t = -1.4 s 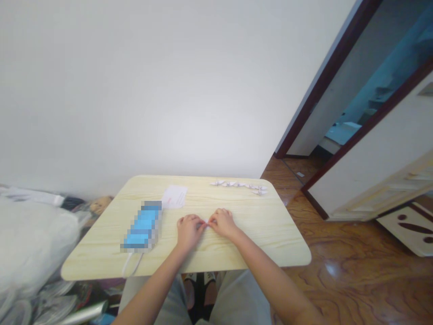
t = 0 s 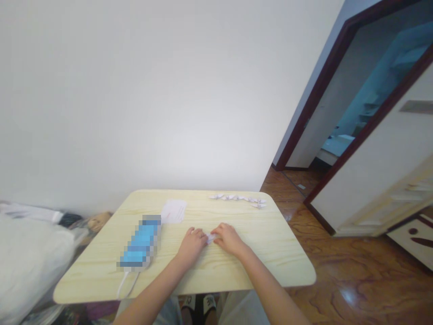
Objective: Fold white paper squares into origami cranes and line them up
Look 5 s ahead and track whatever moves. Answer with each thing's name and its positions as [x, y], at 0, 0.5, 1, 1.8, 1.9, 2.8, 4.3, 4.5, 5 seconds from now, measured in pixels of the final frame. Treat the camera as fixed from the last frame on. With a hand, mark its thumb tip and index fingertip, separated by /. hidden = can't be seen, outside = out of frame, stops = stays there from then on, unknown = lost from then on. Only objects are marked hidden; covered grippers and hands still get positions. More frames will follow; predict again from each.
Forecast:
left hand: [206, 243]/[209, 242] [204, 232]/[207, 233] [206, 243]/[209, 242] [204, 238]/[206, 239] stops
right hand: [216, 241]/[212, 234] [212, 235]/[215, 240] [212, 237]/[212, 235] [210, 237]/[210, 237] [210, 234]/[210, 235] [210, 236]/[214, 233] [209, 241]/[209, 239] [210, 237]/[210, 238] [210, 233]/[211, 236]

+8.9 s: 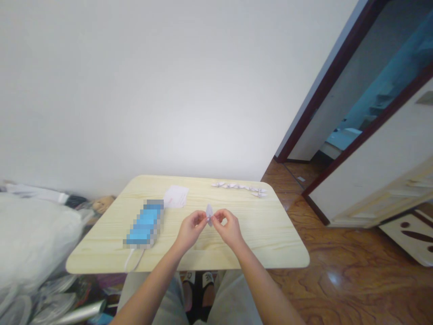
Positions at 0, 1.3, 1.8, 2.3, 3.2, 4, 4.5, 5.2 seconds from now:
white folded origami paper: [209, 214] [204, 210] [202, 212] [201, 212] [202, 211] [203, 214] [205, 217] [209, 211]
left hand: [209, 219]/[208, 219] [206, 216]/[205, 212] [204, 216]/[205, 214] [203, 216]/[204, 213] [204, 215]/[201, 212] [205, 214]/[206, 214] [208, 209]/[207, 213] [208, 217]/[206, 213]
right hand: [214, 218]/[215, 219] [211, 221]/[204, 215] [209, 220]/[208, 215] [209, 217]/[207, 216] [209, 215]/[208, 210] [208, 216]/[206, 217] [206, 218]/[209, 218] [211, 217]/[215, 212]

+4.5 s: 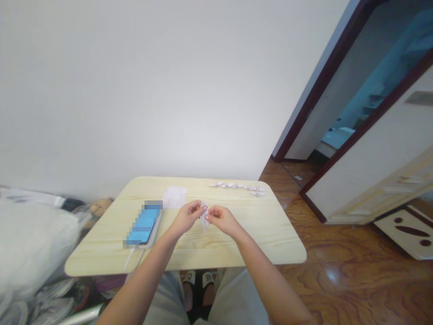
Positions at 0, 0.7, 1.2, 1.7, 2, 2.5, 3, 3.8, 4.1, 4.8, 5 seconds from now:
left hand: [207, 208]/[205, 212] [207, 215]/[205, 212] [207, 214]/[205, 212] [206, 216]/[205, 215] [205, 218]/[205, 216] [206, 220]/[204, 216] [205, 217]/[205, 215] [205, 228]/[207, 228] [203, 224]/[203, 225] [203, 223]/[204, 214] [203, 224]/[206, 219]
right hand: [205, 217]/[207, 217] [210, 215]/[213, 210] [209, 214]/[212, 209] [207, 215]/[210, 213] [207, 218]/[208, 218] [209, 218]/[209, 214] [208, 215]/[208, 216] [210, 227]/[208, 227] [208, 222]/[210, 224] [207, 222]/[208, 220] [207, 222]/[208, 221]

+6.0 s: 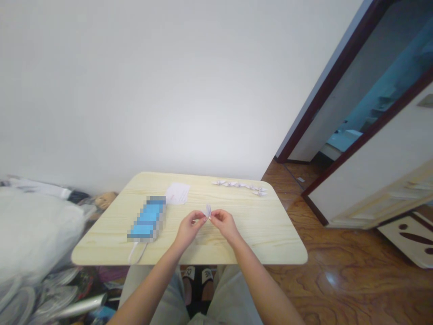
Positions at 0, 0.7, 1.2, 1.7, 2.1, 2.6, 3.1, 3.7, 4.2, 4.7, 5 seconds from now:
white folded origami paper: [208, 212] [211, 217] [214, 221] [211, 213] [210, 212] [209, 216] [208, 218] [208, 220] [210, 223] [210, 226] [210, 227]
left hand: [205, 218]/[205, 218] [208, 222]/[210, 220] [209, 226]/[212, 226] [207, 218]/[205, 211] [209, 216]/[208, 213] [209, 219]/[207, 219] [207, 222]/[205, 224] [207, 223]/[205, 222] [208, 226]/[211, 226] [208, 229]/[211, 226] [207, 230]/[212, 229]
right hand: [210, 218]/[211, 217] [217, 219]/[214, 218] [220, 223]/[217, 224] [216, 219]/[216, 210] [213, 218]/[212, 216] [211, 218]/[211, 219] [211, 222]/[211, 219] [210, 223]/[211, 221] [214, 225]/[209, 224] [215, 228]/[208, 228] [216, 228]/[208, 228]

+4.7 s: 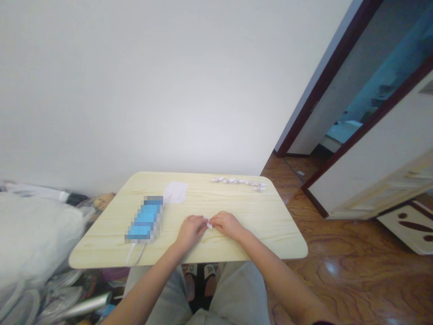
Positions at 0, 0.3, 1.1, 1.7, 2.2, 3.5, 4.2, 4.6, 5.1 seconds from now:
white folded origami paper: [209, 224] [209, 225] [207, 223] [207, 228] [205, 228] [209, 218] [210, 222] [206, 216] [206, 218]
left hand: [207, 226]/[211, 223] [206, 228]/[211, 226] [207, 216]/[207, 216] [206, 222]/[206, 223] [204, 223]/[205, 222] [206, 220]/[207, 218] [207, 223]/[211, 218] [206, 217]/[206, 213] [207, 216]/[208, 219]
right hand: [214, 225]/[208, 226] [215, 226]/[207, 226] [211, 217]/[208, 215] [212, 226]/[210, 224] [209, 228]/[208, 227] [210, 219]/[213, 218] [212, 224]/[209, 220] [210, 215]/[208, 211] [212, 212]/[209, 212]

